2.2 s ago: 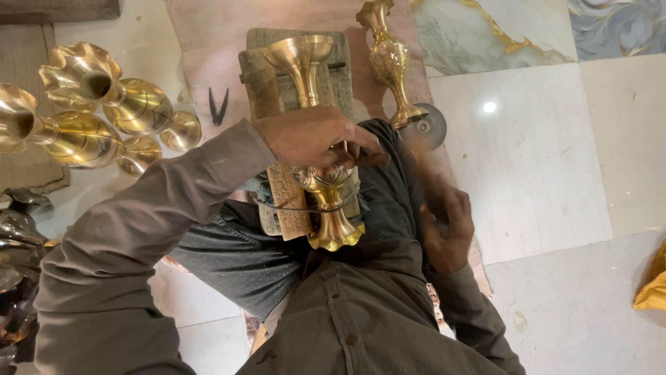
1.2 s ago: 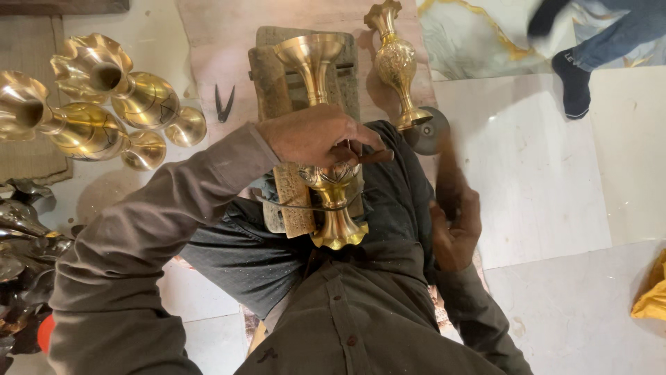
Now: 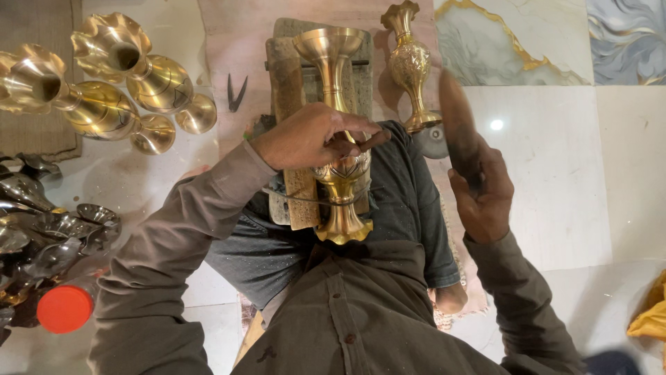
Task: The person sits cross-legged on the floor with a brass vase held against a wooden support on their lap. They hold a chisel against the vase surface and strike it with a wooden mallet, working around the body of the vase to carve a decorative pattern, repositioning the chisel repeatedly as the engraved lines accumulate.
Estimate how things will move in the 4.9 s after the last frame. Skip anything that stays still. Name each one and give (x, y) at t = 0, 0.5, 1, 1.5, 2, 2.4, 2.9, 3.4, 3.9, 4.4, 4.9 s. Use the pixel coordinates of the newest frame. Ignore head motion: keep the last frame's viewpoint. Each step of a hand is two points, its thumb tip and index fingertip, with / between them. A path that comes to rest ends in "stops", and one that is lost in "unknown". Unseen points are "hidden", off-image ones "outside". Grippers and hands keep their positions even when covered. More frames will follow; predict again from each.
wooden mallet: (461, 133) (455, 106) (438, 78) (408, 82) (406, 50) (401, 66) (382, 73) (364, 108) (399, 96) (394, 83) (377, 85)
small metal chisel: (366, 144) (361, 134) (353, 123) (348, 117) (342, 121) (332, 128) (323, 144) (322, 148) (322, 152) stops
left hand: (352, 154)/(381, 126) (357, 144)/(374, 116) (352, 139)/(356, 107) (347, 133)/(349, 100) (345, 136)/(338, 102) (338, 140)/(325, 110) (332, 145)/(312, 125) (331, 157)/(316, 150) (331, 153)/(308, 137) stops
right hand: (455, 172)/(471, 134) (460, 147)/(467, 102) (457, 115)/(449, 80) (453, 95)/(421, 64) (452, 84)/(433, 33) (442, 64)/(400, 50) (422, 66)/(370, 59) (390, 103)/(341, 100) (430, 94)/(382, 87) (416, 91)/(370, 78) (419, 86)/(355, 78)

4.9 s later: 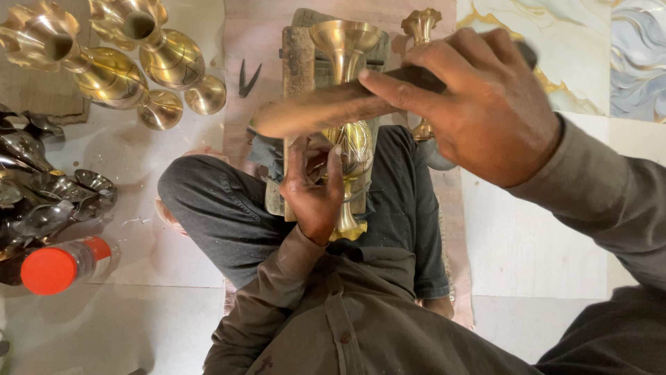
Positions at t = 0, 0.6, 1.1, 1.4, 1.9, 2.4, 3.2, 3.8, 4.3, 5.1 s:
wooden mallet: (390, 90) (417, 84) (417, 78) (442, 101) (437, 111) (436, 122) (443, 175) (419, 188) (418, 201) (414, 191)
small metal chisel: (324, 152) (333, 137) (341, 129) (347, 127) (354, 125) (362, 128) (375, 151) (379, 165) (376, 171) (378, 148)
left hand: (335, 152)/(317, 134) (341, 148)/(322, 116) (345, 143)/(336, 106) (347, 142)/(344, 106) (350, 142)/(356, 107) (355, 144)/(367, 112) (362, 158)/(395, 138) (355, 167)/(399, 156) (359, 169)/(393, 165) (362, 153)/(399, 138)
right hand: (432, 95)/(369, 79) (454, 82)/(405, 68) (464, 102)/(442, 65) (467, 116)/(441, 87) (473, 134)/(450, 100) (469, 149)/(452, 107) (440, 200)/(462, 172) (414, 220)/(433, 193) (411, 224)/(432, 205) (403, 225)/(427, 194)

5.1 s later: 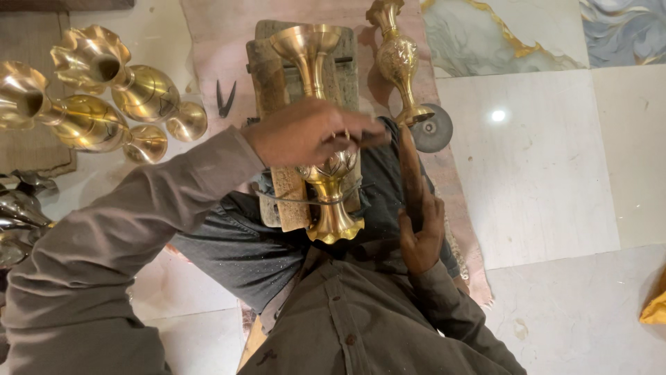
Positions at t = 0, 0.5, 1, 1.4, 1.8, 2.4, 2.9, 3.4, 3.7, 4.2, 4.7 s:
wooden mallet: (412, 177) (379, 188) (429, 174) (415, 181) (437, 190) (444, 189) (397, 181) (429, 174) (444, 175) (448, 175) (417, 173)
small metal chisel: (367, 142) (369, 153) (370, 157) (371, 157) (371, 157) (370, 157) (358, 154) (354, 159) (352, 160) (355, 159) (350, 159)
left hand: (353, 150)/(386, 128) (349, 158)/(384, 140) (350, 160)/(386, 144) (347, 158)/(390, 146) (351, 164)/(386, 148) (349, 163)/(386, 147) (339, 162)/(371, 136) (335, 164)/(369, 145) stops
right hand: (407, 213)/(426, 178) (384, 222)/(391, 185) (409, 213)/(431, 180) (412, 214)/(427, 181) (416, 213)/(434, 190) (425, 209)/(442, 194) (399, 220)/(412, 182) (423, 210)/(444, 177) (434, 204)/(461, 175) (439, 200)/(461, 173) (442, 210)/(437, 175)

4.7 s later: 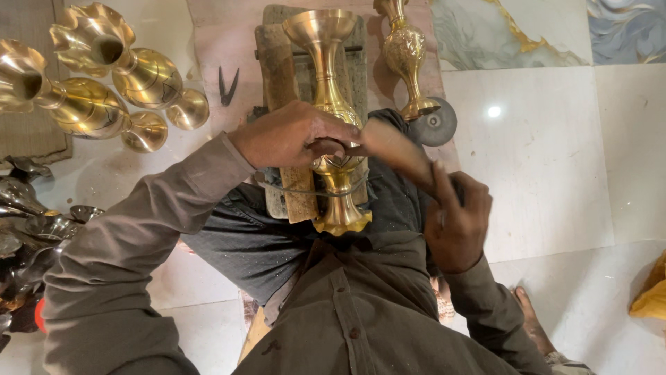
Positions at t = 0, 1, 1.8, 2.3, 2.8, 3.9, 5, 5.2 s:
wooden mallet: (416, 167) (410, 98) (372, 70) (366, 62) (374, 47) (386, 95) (375, 108) (371, 117)
small metal chisel: (350, 151) (327, 111) (327, 114) (327, 113) (326, 111) (327, 126) (328, 136) (329, 143)
left hand: (338, 157)/(367, 139) (329, 126)/(318, 84) (328, 126)/(318, 85) (329, 129)/(319, 89) (328, 126)/(320, 84) (327, 139)/(325, 106) (327, 145)/(327, 122) (328, 147)/(326, 124)
right hand: (440, 204)/(436, 169) (435, 104)/(416, 83) (418, 81)/(381, 53) (414, 85)/(385, 41) (423, 85)/(402, 27) (430, 130)/(414, 84) (429, 135)/(411, 96) (429, 131)/(398, 100)

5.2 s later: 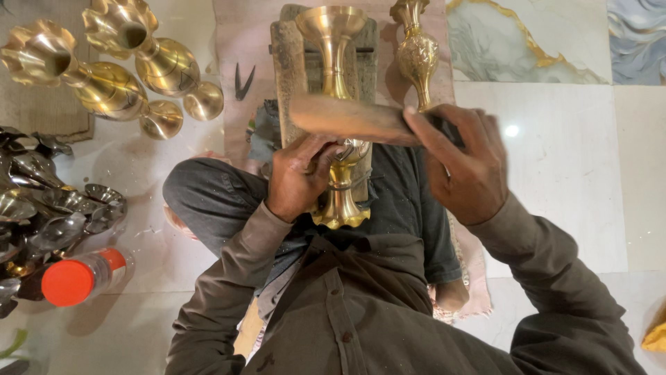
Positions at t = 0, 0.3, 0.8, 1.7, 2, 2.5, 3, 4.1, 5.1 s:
wooden mallet: (383, 123) (391, 110) (387, 130) (407, 115) (409, 107) (402, 95) (392, 98) (363, 117) (405, 125)
small metal chisel: (339, 147) (340, 139) (336, 135) (329, 129) (328, 131) (323, 142) (323, 144) (325, 152) (325, 159)
left hand: (338, 151)/(338, 128) (337, 149)/(339, 127) (336, 149)/(339, 136) (335, 141)/(318, 113) (336, 141)/(320, 115) (334, 141)/(319, 116) (336, 143)/(323, 121) (337, 147)/(327, 133) (338, 151)/(329, 136)
right hand: (440, 141)/(411, 108) (436, 146)/(429, 103) (431, 141)/(405, 117) (441, 124)/(407, 102) (438, 113)/(401, 94) (425, 99)/(379, 85) (421, 98)/(378, 88) (414, 122)/(388, 100) (433, 130)/(394, 116)

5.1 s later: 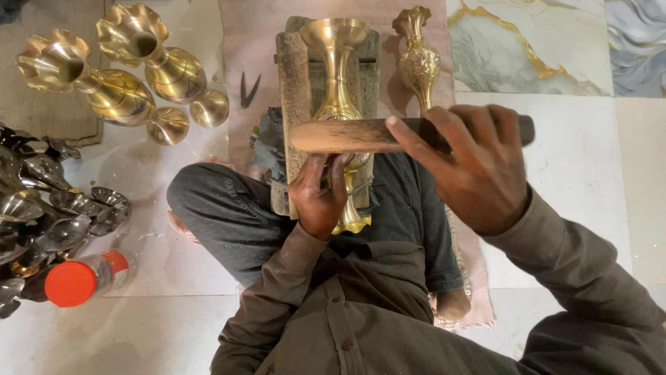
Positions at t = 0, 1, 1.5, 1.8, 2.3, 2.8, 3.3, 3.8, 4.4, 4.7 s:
wooden mallet: (408, 133) (405, 156) (451, 116) (433, 125) (429, 122) (427, 118) (411, 114) (419, 71) (379, 58) (354, 51)
small metal chisel: (328, 166) (365, 123) (366, 124) (367, 124) (365, 124) (364, 127) (324, 130) (324, 128) stops
left hand: (341, 158)/(332, 143) (357, 136)/(377, 99) (353, 135)/(379, 101) (355, 135)/(378, 99) (356, 136)/(376, 99) (357, 138)/(374, 101) (332, 136)/(312, 98) stops
right hand: (435, 139)/(397, 124) (416, 187)/(419, 150) (445, 165)/(465, 124) (445, 168)/(447, 127) (450, 157)/(446, 117) (452, 156)/(445, 115) (451, 132)/(422, 103) (437, 71)/(403, 56) (411, 70)/(365, 44) (413, 69)/(371, 37)

